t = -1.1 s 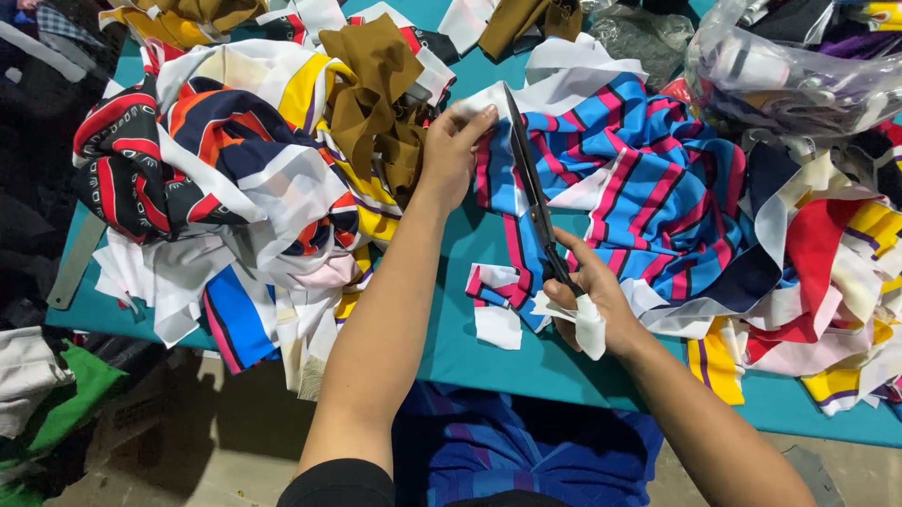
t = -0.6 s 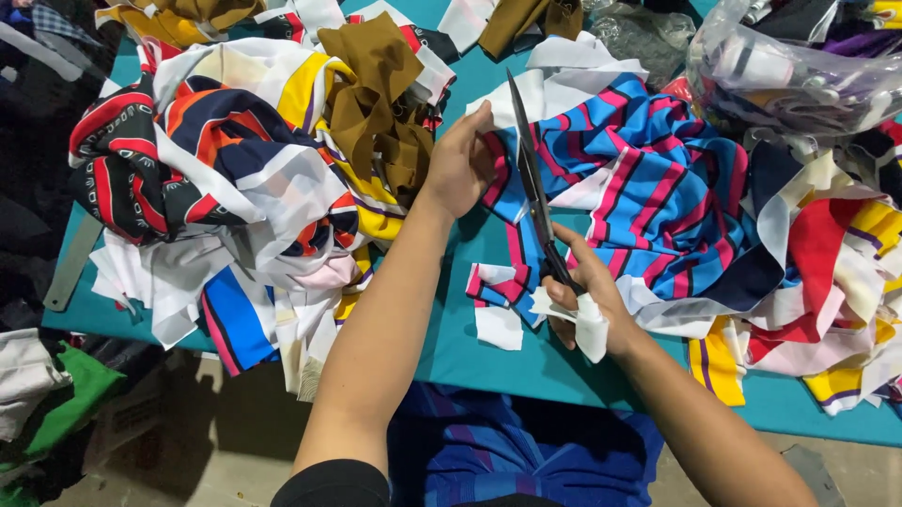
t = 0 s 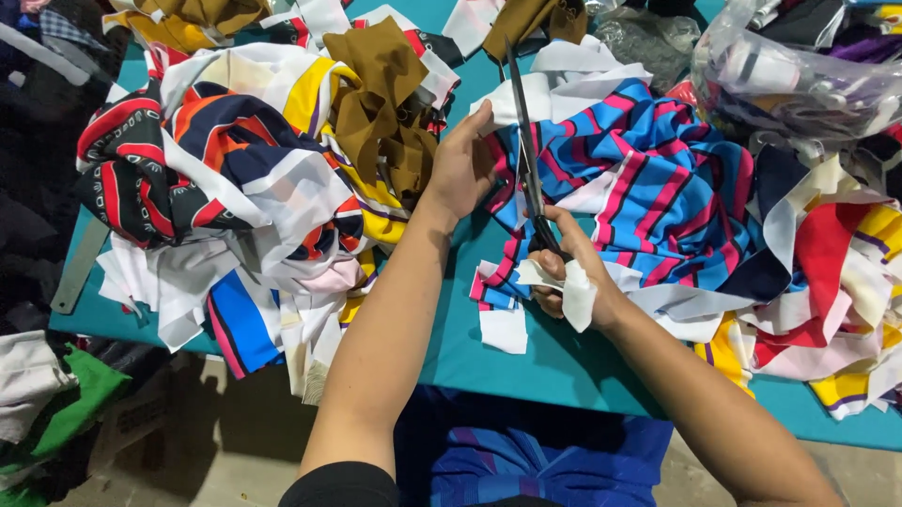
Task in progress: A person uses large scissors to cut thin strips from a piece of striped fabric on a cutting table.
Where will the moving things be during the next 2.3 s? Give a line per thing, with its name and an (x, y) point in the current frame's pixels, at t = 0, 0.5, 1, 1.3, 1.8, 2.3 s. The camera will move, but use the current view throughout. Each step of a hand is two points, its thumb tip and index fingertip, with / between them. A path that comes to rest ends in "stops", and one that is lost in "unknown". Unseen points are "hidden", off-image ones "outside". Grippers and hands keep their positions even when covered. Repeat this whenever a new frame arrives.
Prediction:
right hand: (541, 254)/(525, 212) (534, 251)/(522, 214) (517, 252)/(516, 215) (531, 248)/(518, 215) (520, 246)/(517, 216) (519, 244)/(515, 222)

